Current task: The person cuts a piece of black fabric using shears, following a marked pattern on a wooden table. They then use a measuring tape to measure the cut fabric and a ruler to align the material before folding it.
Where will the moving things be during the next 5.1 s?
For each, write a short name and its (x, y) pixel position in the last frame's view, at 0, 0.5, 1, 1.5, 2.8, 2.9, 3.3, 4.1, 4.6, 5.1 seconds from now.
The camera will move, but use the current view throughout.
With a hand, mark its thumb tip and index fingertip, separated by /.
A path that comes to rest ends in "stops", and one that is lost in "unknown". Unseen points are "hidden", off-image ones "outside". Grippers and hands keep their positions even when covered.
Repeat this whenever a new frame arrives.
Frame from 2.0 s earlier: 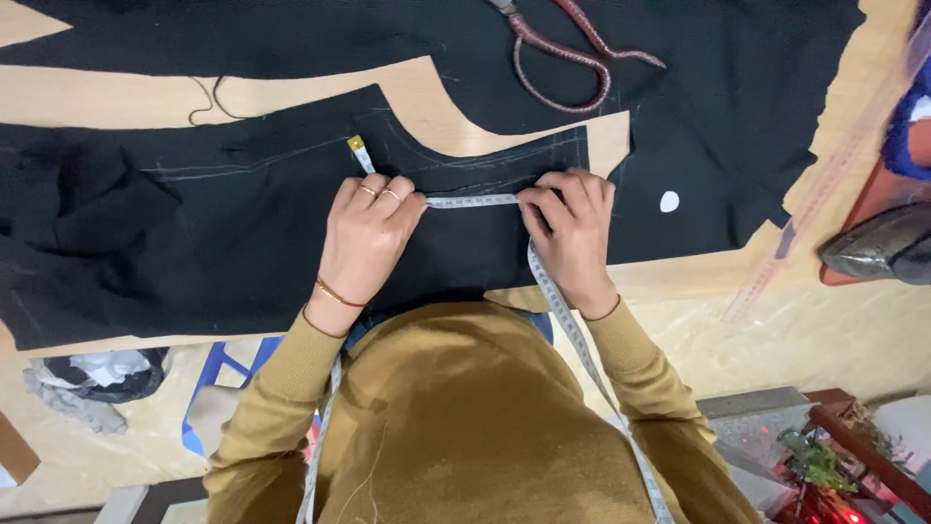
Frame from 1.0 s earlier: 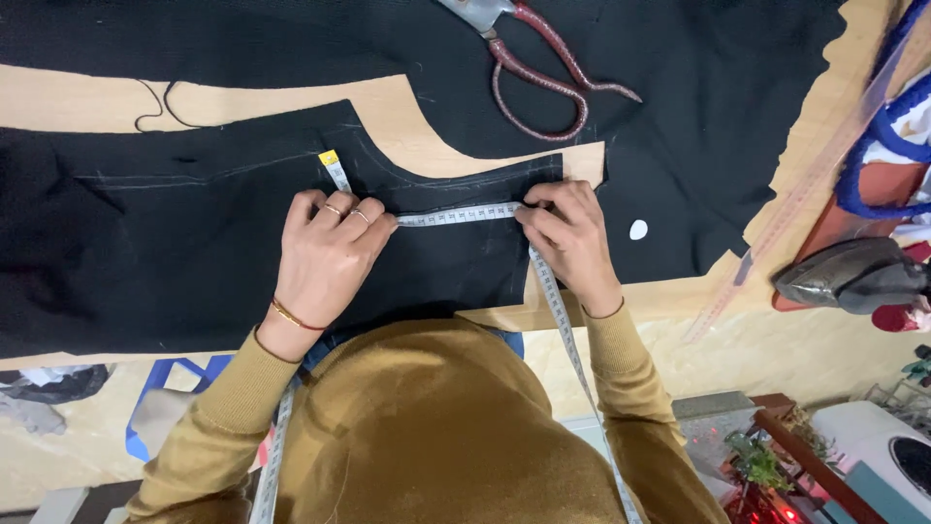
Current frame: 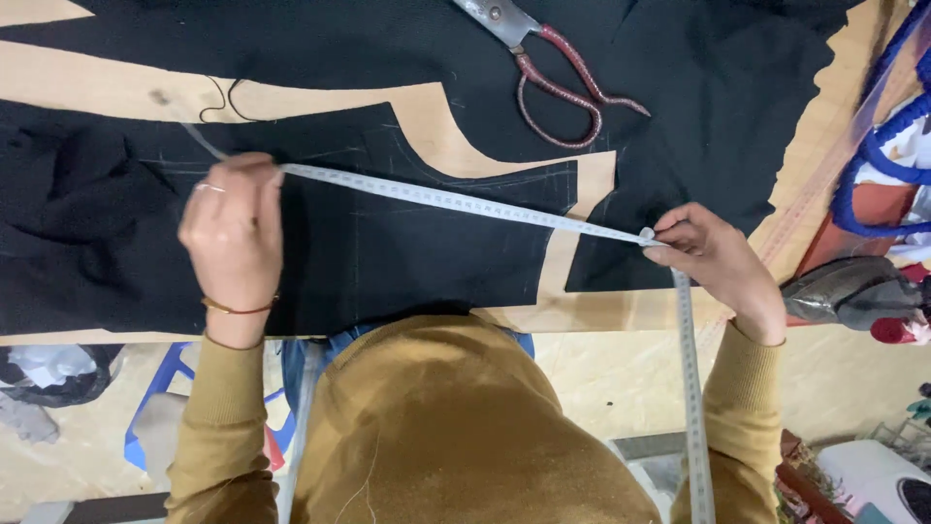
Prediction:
white measuring tape: (465, 204) (422, 191) (427, 197) (427, 185) (395, 156) (395, 156) (395, 151) (395, 149) (395, 148) (427, 175)
left hand: (270, 169)/(276, 174) (350, 181)/(345, 171) (408, 187)/(401, 189) (404, 181)/(401, 179) (385, 159)/(353, 108) (385, 156)/(354, 107) (383, 157)/(351, 106) (382, 157)/(349, 110) (389, 155)/(352, 108) (394, 153)/(357, 113)
right hand: (647, 249)/(655, 235) (457, 219)/(459, 194) (445, 207)/(445, 195) (447, 199)/(445, 196) (411, 177)/(409, 173) (413, 177)/(411, 174) (411, 171)/(408, 166) (409, 169)/(407, 163) (410, 166)/(407, 160) (439, 190)/(448, 175)

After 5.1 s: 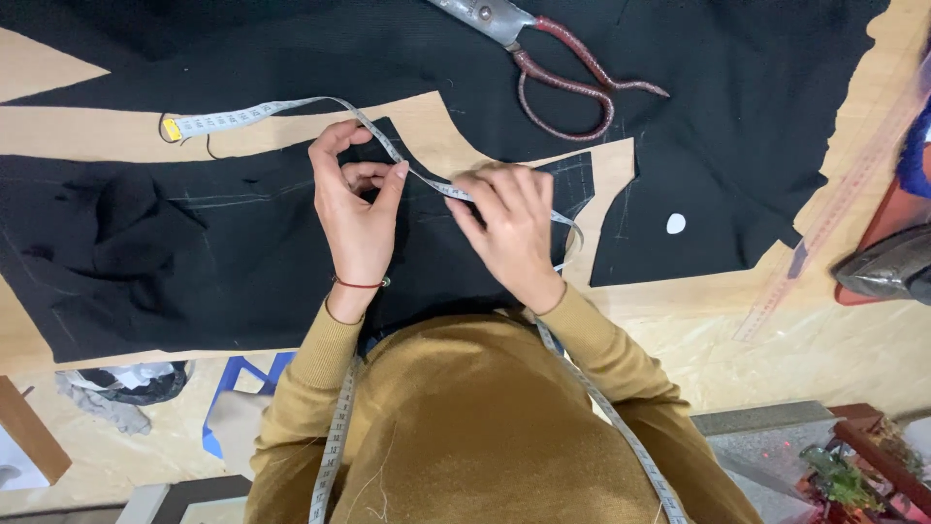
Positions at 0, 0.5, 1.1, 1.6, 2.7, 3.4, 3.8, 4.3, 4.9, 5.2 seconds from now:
white measuring tape: (433, 183) (433, 182) (433, 183) (465, 193) (511, 186) (538, 185) (540, 182) (512, 234) (240, 498) (240, 498)
cut black fabric panel with chalk lines: (288, 253) (288, 253) (288, 253) (288, 253) (288, 253) (288, 253) (288, 253) (288, 253) (279, 254) (235, 252)
left hand: (399, 163)/(357, 129) (397, 166)/(353, 131) (400, 167)/(355, 131) (461, 187)/(460, 184) (501, 186)/(498, 186) (497, 182)/(495, 186) (499, 183)/(495, 187) (401, 235)/(388, 203) (81, 306)/outside (221, 318)/(151, 292)
right hand: (447, 196)/(454, 182) (468, 199)/(468, 195) (466, 197)/(474, 198) (475, 201)/(475, 194) (527, 184)/(525, 177) (604, 167)/(603, 175) (603, 171)/(601, 175) (710, 371)/(678, 349) (512, 262)/(571, 228) (323, 289)/(343, 241)

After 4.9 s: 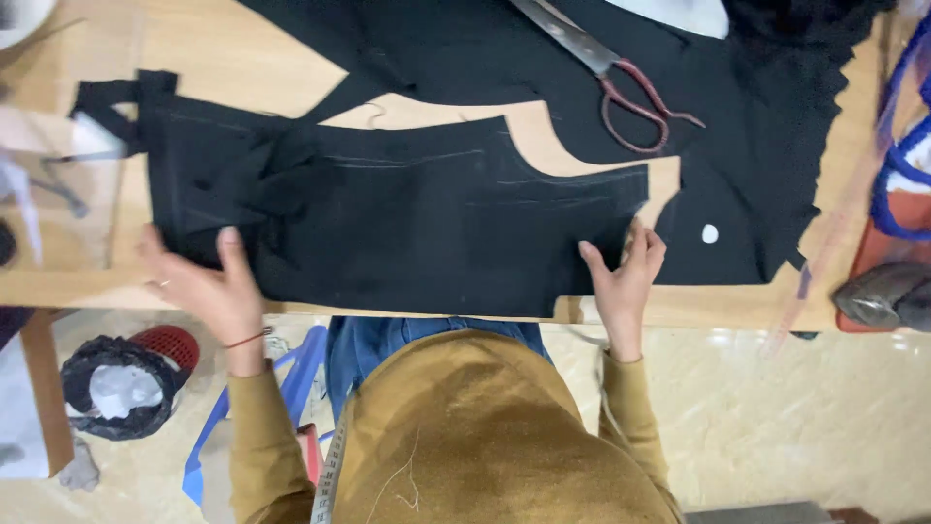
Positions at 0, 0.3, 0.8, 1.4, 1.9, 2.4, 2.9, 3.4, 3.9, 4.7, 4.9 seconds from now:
cut black fabric panel with chalk lines: (393, 218) (365, 206) (347, 196) outside hidden hidden hidden hidden hidden hidden hidden
large black fabric sheet: (538, 58) (538, 58) (538, 58) (538, 58) (550, 42) (560, 45) (504, 34) stops
red-handled tailor's shears: (611, 68) (611, 68) (611, 68) (606, 74) (835, 202) (845, 203) (834, 207) stops
white tailor's chalk: (710, 233) (710, 233) (710, 233) (710, 233) (710, 233) (710, 233) (719, 167) hidden hidden hidden hidden
white French curve ruler: (672, 13) (672, 13) (672, 13) (672, 13) (672, 13) (672, 13) (672, 13) outside outside outside outside
left hand: (227, 233)/(149, 232) (350, 255)/(291, 228) (360, 293)/(359, 227) (385, 119)/(343, 41) (396, 147)/(411, 117) (570, 253)/(605, 234) (433, 146)/(420, 85) (384, 114)/(339, 79) (386, 110)/(348, 78) (385, 102)/(348, 75) (385, 101)/(346, 75)
right hand: (586, 245)/(635, 220) (435, 244)/(455, 207) (394, 343)/(385, 255) (632, 122)/(649, 61) (805, 234)/(841, 234) (803, 223)/(846, 223) (709, 169)/(724, 172) (650, 51)/(676, 42) (645, 55)/(673, 43) (911, 230)/(894, 235) (910, 205)/(900, 214)

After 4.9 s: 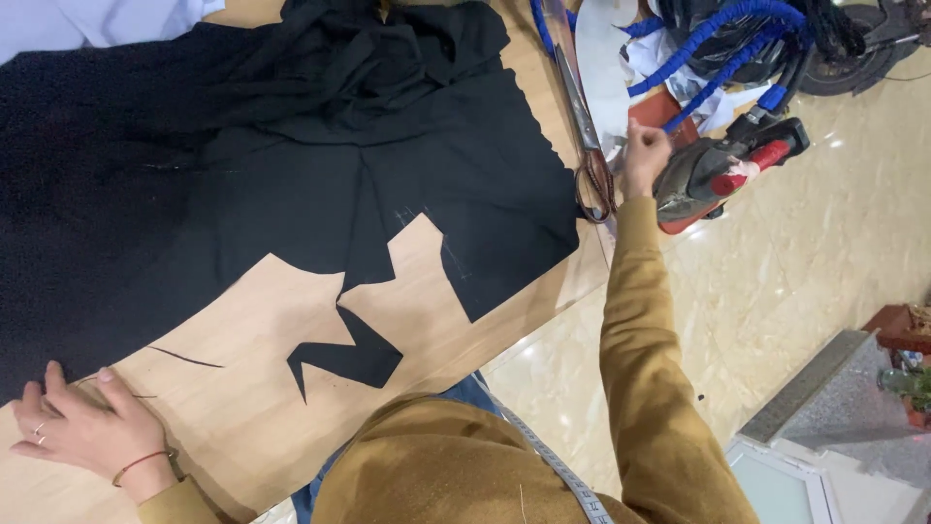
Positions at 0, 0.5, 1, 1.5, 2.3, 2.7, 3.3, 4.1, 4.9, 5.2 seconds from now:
large black fabric sheet: (276, 175) (276, 175) (247, 184) (208, 186) (197, 343) (194, 308) (191, 255) (315, 269) (317, 268) (303, 273)
white French curve ruler: (602, 73) (563, 99) stops
left hand: (96, 368)/(54, 366) (59, 389)/outside (127, 413)/(39, 411) outside outside unknown
right hand: (634, 119)/(634, 129) (468, 182)/(473, 160) (509, 189)/(518, 188) (424, 249)/(409, 246) (616, 112)/(642, 53) unknown

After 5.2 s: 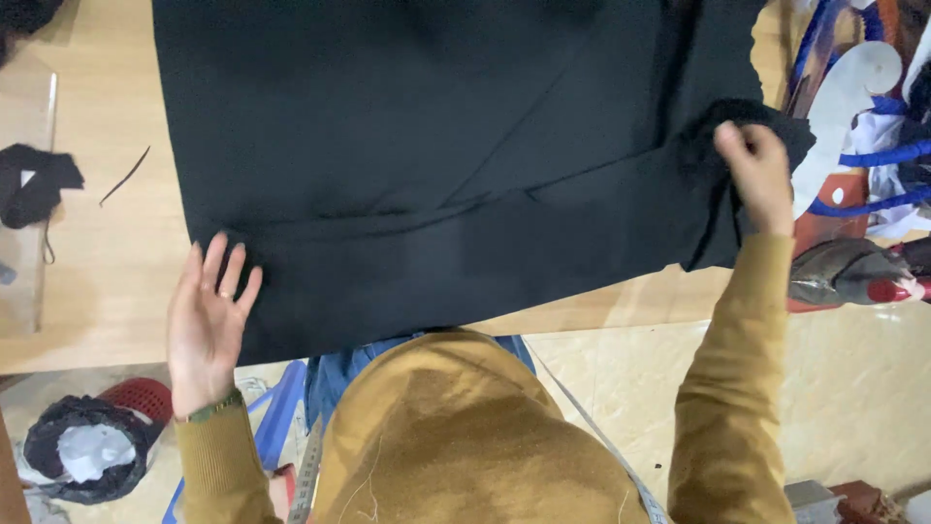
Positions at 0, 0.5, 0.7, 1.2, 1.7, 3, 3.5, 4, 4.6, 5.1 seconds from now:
large black fabric sheet: (465, 160) (458, 168) (463, 173) (464, 164) (456, 166) (439, 149) (425, 145) (412, 140) (453, 193) (442, 171)
left hand: (193, 260)/(199, 242) (252, 346)/(220, 351) (233, 348)/(235, 356) (236, 339)/(229, 339) (235, 345)/(205, 346) (109, 274)/(139, 245) unknown
right hand: (726, 130)/(735, 144) (671, 290)/(645, 278) (668, 264)/(648, 271) (671, 252)/(660, 263) (660, 255)/(656, 254) (830, 199)/(813, 181) unknown

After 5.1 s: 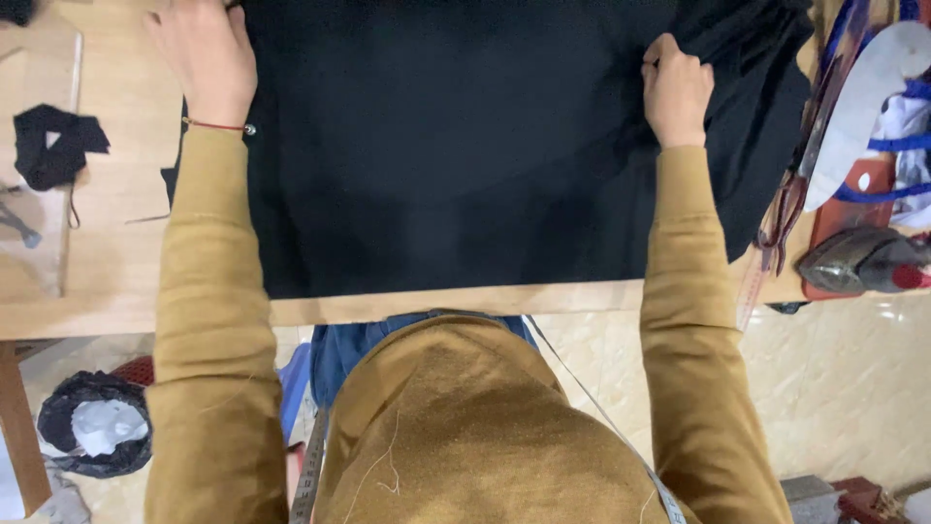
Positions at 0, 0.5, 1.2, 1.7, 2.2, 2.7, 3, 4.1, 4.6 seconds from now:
large black fabric sheet: (465, 146) (457, 144) (469, 181) (467, 182) (461, 169) (457, 163) (450, 161) (453, 174) (426, 175)
right hand: (654, 64)/(653, 54) outside (665, 223)/(684, 202) (712, 155)/(707, 147) (713, 112)/(714, 94) (614, 217)/(619, 191) (637, 215)/(644, 189) (641, 227)/(652, 202) (635, 230)/(647, 204)

